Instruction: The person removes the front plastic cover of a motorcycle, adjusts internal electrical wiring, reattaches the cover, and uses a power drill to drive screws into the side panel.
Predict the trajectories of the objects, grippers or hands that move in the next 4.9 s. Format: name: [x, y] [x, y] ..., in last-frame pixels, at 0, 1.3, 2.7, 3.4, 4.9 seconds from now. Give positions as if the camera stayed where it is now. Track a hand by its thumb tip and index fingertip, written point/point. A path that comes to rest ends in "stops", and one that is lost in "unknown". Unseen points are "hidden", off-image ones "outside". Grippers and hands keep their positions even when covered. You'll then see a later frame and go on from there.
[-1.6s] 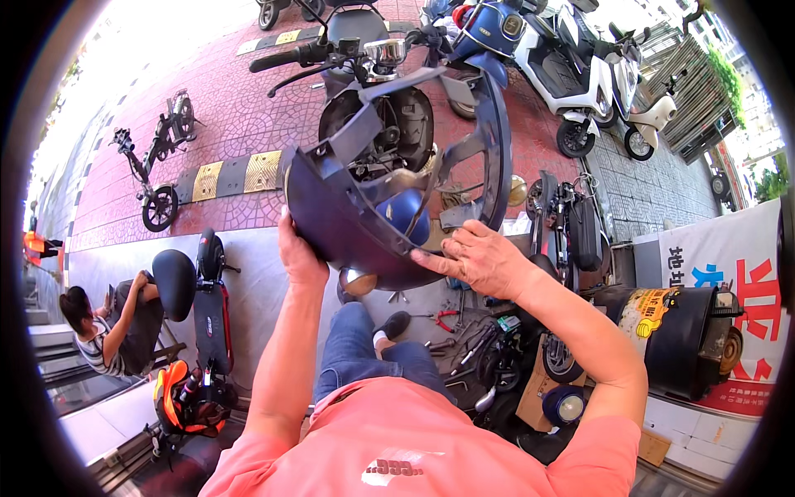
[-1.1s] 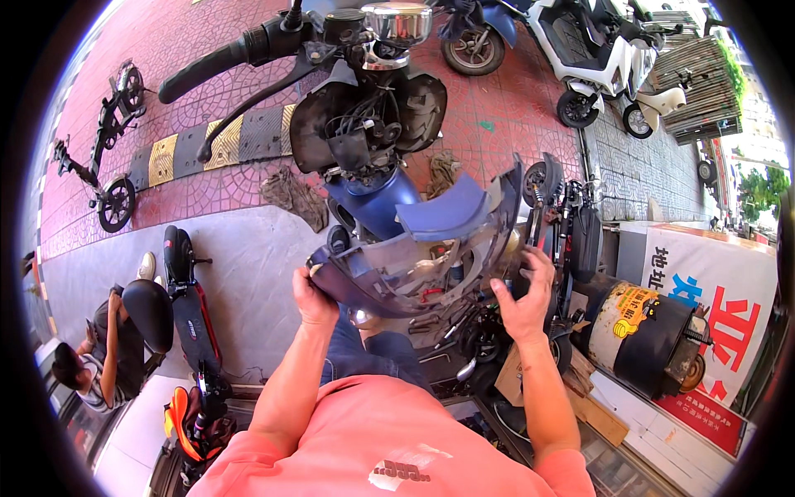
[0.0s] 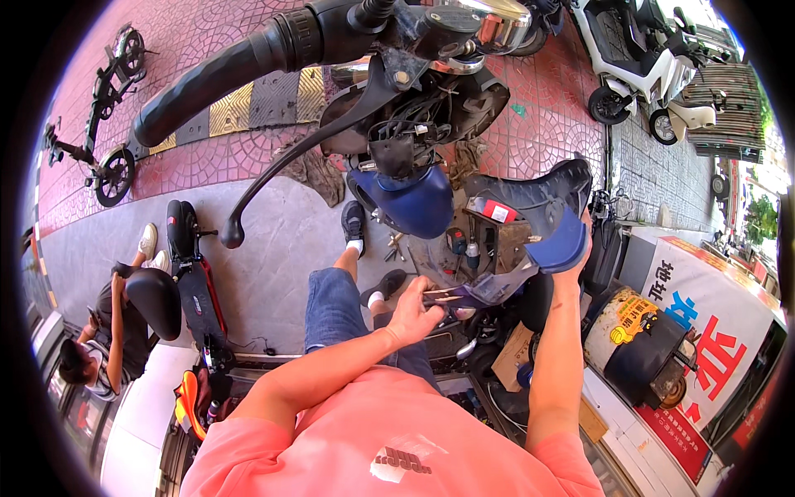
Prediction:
dark blue plastic scooter front cover: [522, 236] [437, 218] [426, 215] [424, 222] [456, 234]
left hand: [438, 308]/[431, 296] [342, 256]/[343, 244] [346, 262]/[357, 253] [350, 254]/[354, 257] [439, 173]/[436, 152]
right hand: [557, 220]/[582, 202] [469, 204]/[486, 210] [456, 202]/[446, 195] [456, 191]/[449, 191] [479, 206]/[464, 194]

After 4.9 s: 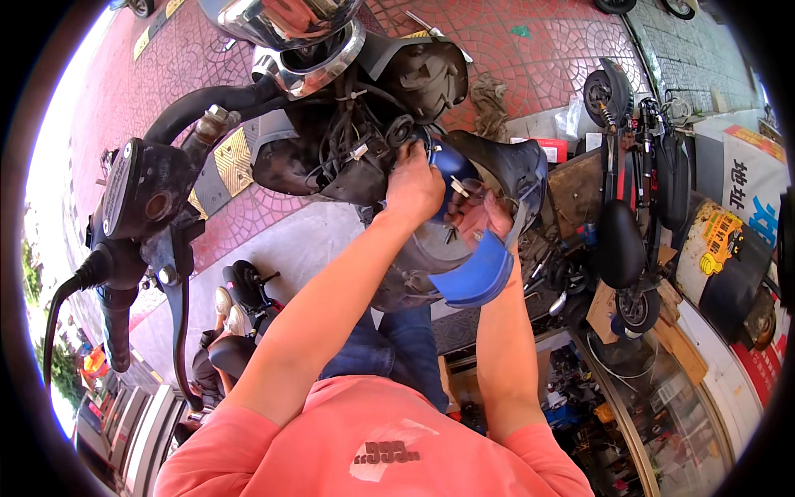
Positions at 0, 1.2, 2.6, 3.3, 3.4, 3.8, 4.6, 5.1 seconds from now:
dark blue plastic scooter front cover: [472, 236] [453, 237] [440, 238] [443, 240] [442, 237] [448, 241] [433, 224] [427, 229]
wire with white plug connector: [434, 154] [431, 194] [424, 193] [420, 198] [421, 194] [437, 175] stops
left hand: [432, 166]/[422, 141] [419, 194]/[416, 196] [415, 194]/[406, 203] [408, 199]/[405, 198] [408, 199]/[409, 197] [415, 240]/[420, 244] [442, 242]/[450, 229] [434, 242]/[437, 230]
right hand: [491, 192]/[468, 183] [451, 198]/[450, 189] [441, 199]/[449, 183] [433, 205]/[434, 195] [433, 199]/[434, 189] [456, 179]/[434, 164] [442, 189]/[426, 188] [431, 188]/[417, 197]

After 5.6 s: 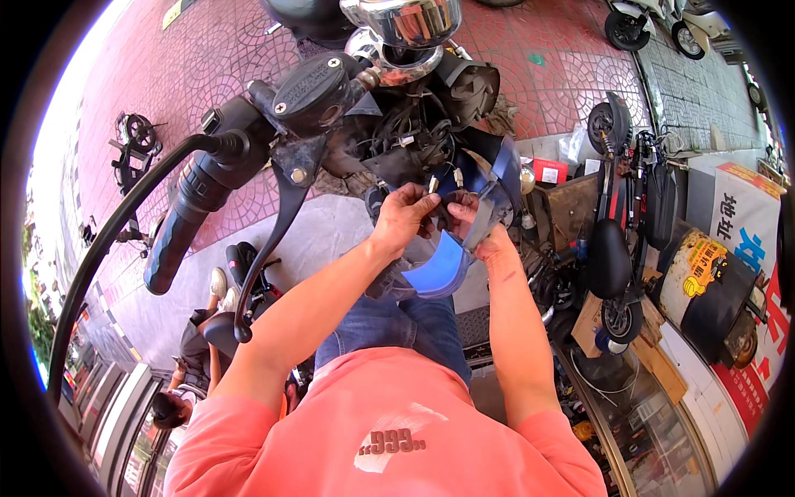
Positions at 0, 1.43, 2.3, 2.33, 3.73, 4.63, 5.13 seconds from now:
dark blue plastic scooter front cover: [453, 230] [464, 244] [480, 261] [479, 261] [473, 257] [475, 246] [474, 243]
black wire with white plug connector: [432, 185] hidden [416, 145] [413, 155] [438, 217] [454, 204] [457, 202]
left hand: [436, 195]/[431, 203] [389, 195]/[388, 195] [409, 142]/[414, 162] [407, 151]/[413, 165] [432, 201]/[436, 206] [444, 197]/[447, 188] [446, 196]/[445, 187]
right hand: [452, 206]/[447, 200] [475, 221]/[471, 212] [484, 238]/[476, 227] [483, 239]/[475, 227] [475, 233]/[462, 218] [475, 210]/[475, 207] [476, 205]/[476, 203]

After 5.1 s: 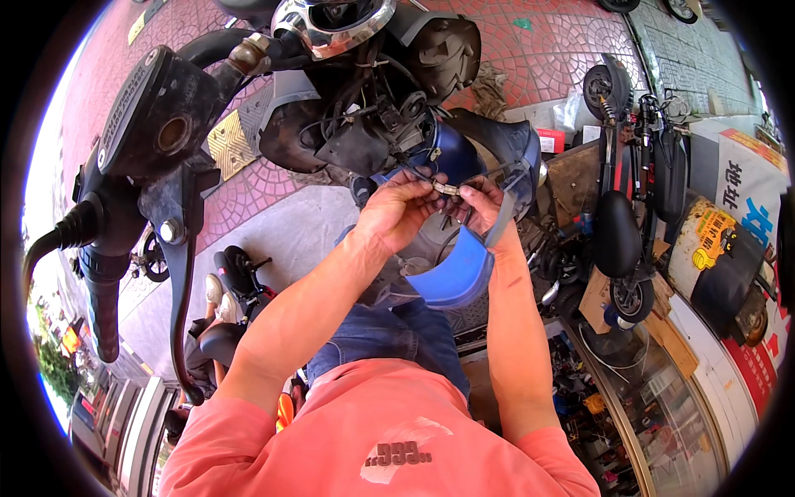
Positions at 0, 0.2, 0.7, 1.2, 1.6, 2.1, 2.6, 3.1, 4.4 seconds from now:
dark blue plastic scooter front cover: [466, 234] [466, 233] [457, 229] [446, 194] [431, 179] [423, 174] [415, 174] [417, 175] [411, 177]
left hand: [428, 182]/[426, 171] [428, 179]/[428, 169] [429, 181]/[435, 178] [429, 225]/[443, 221] [434, 220]/[436, 204] [415, 212]/[417, 215] [415, 213]/[413, 216] [416, 213]/[416, 210] [397, 213]/[400, 214]
right hand: [464, 189]/[465, 187] [461, 194]/[462, 190] [454, 191]/[455, 184] [454, 155]/[453, 156] [450, 163]/[432, 171] [426, 210]/[417, 203] [427, 211]/[428, 194] [422, 219]/[420, 208] [432, 199]/[428, 181]

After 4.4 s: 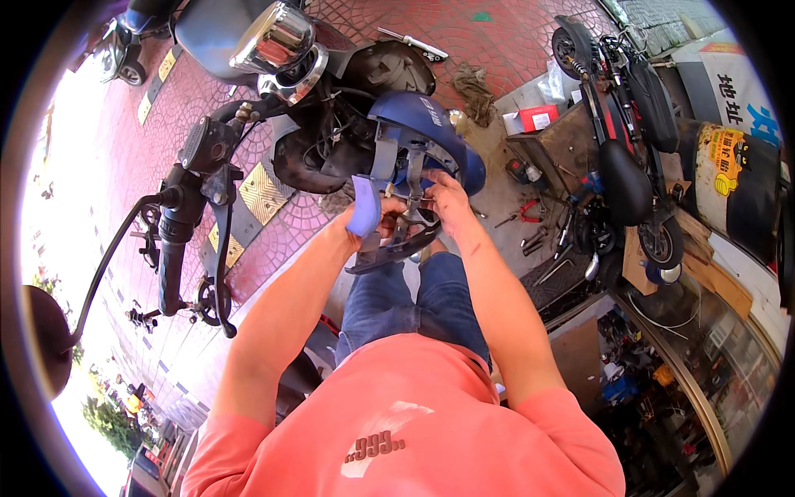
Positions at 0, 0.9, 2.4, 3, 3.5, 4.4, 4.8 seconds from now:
dark blue plastic scooter front cover: [405, 176] [419, 170] [434, 169] [431, 169] [427, 165] [368, 144] [361, 142]
left hand: [399, 207]/[404, 209] [421, 193]/[422, 194] [441, 181]/[440, 184] [441, 167]/[441, 172] [426, 179]/[425, 186] [319, 218]/[308, 207] [379, 186]/[374, 150]
right hand: [428, 190]/[421, 177] [446, 188]/[445, 174] [445, 198]/[447, 195] [453, 151]/[468, 144] [439, 159]/[436, 163] [390, 122]/[389, 126] [390, 122]/[387, 128]

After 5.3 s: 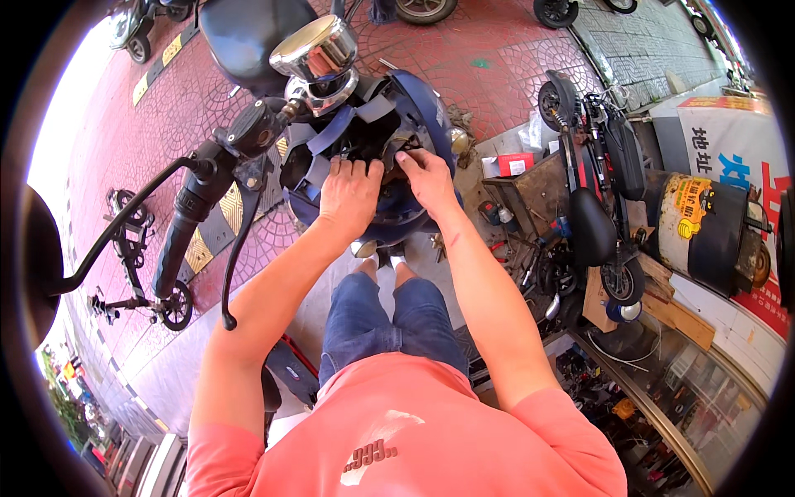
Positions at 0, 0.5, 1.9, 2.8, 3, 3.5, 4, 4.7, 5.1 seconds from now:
dark blue plastic scooter front cover: [373, 162] [366, 164] [432, 180] [395, 165] [396, 147] [393, 137] [396, 124] [398, 130] [352, 153]
left hand: [366, 187]/[372, 169] [363, 189]/[370, 171] [367, 202]/[373, 198] [329, 190]/[334, 188] [333, 181]/[345, 175] [332, 175]/[349, 166] [331, 166]/[345, 157] [325, 186]/[327, 178] [335, 198]/[284, 187]
right hand: [402, 157]/[404, 160] [407, 198]/[439, 197] [476, 181]/[474, 162] [447, 172]/[437, 156] [446, 177]/[436, 165] [432, 190]/[429, 185] [435, 177]/[431, 178] [440, 177]/[446, 182] [433, 178]/[441, 181]

